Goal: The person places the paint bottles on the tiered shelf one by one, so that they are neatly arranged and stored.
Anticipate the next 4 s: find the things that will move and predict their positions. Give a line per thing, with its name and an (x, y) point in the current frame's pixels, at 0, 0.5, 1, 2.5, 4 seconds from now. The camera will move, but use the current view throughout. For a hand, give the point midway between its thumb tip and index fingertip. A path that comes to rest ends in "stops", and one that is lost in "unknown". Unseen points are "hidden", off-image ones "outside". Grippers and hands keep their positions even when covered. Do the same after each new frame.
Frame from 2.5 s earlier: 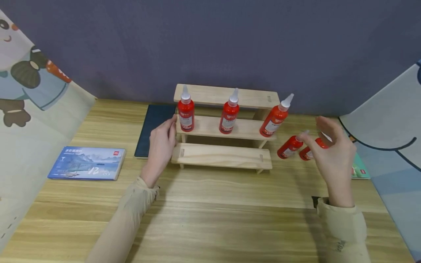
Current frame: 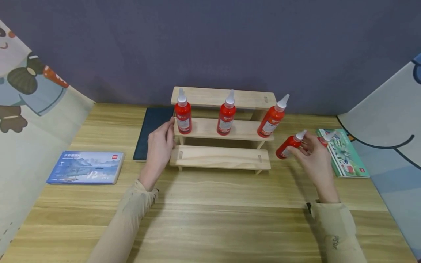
red paint bottle with white nozzle: (289, 146) (289, 146) (290, 146) (288, 146) (267, 151)
right hand: (297, 140) (297, 142) (297, 142) (298, 140) (273, 146)

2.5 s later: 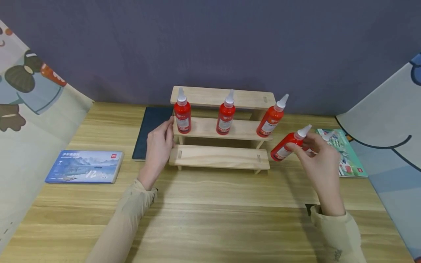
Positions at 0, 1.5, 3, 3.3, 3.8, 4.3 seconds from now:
red paint bottle with white nozzle: (287, 145) (266, 151) stops
right hand: (297, 139) (272, 146) (304, 137) (322, 137) (335, 138) (333, 142)

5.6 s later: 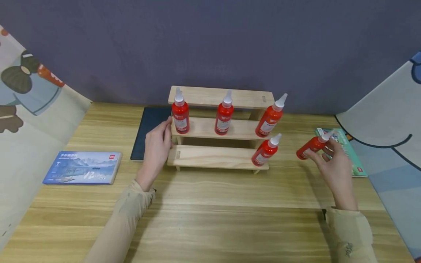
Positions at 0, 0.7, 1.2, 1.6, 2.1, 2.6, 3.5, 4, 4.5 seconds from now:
red paint bottle with white nozzle: (312, 147) (313, 147) (313, 147) (312, 147) (313, 148) (314, 149) (310, 156) (302, 159) (283, 158)
right hand: (321, 145) (322, 143) (322, 142) (323, 143) (325, 144) (327, 144) (324, 153) (316, 156) (293, 154)

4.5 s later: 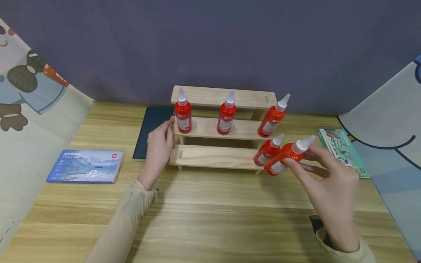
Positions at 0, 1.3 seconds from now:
red paint bottle with white nozzle: (285, 158) (227, 148)
right hand: (296, 154) (229, 145)

